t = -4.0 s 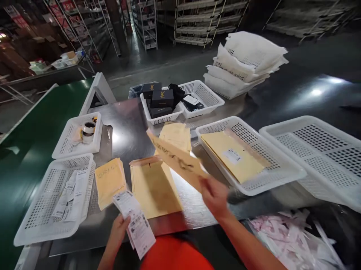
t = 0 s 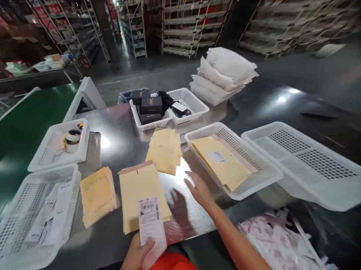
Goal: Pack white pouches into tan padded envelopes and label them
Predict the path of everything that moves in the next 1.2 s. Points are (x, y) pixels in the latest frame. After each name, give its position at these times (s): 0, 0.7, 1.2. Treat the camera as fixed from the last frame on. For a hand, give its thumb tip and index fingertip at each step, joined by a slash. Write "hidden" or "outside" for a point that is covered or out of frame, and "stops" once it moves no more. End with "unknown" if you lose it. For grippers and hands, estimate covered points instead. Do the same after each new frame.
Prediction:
strip of white shipping labels: hidden (149, 234) (158, 261)
right hand: (184, 179)/(182, 173) (144, 214)/(144, 216) (140, 188)/(140, 190)

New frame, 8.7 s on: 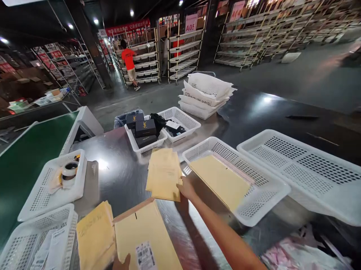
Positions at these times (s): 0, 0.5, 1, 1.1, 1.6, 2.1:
tan padded envelope: (146, 241) (151, 247) (158, 251) (160, 252) (176, 269) outside
small pale yellow pouch: (165, 176) (166, 180) (161, 188) (153, 181) (163, 221) (162, 223)
left hand: (125, 253)/(129, 245) (134, 236)/(137, 215) unknown
right hand: (178, 185)/(179, 178) (177, 179)/(178, 179) (178, 184)/(181, 179) (171, 182)/(173, 177) (189, 205)/(183, 189) (186, 211)/(182, 197)

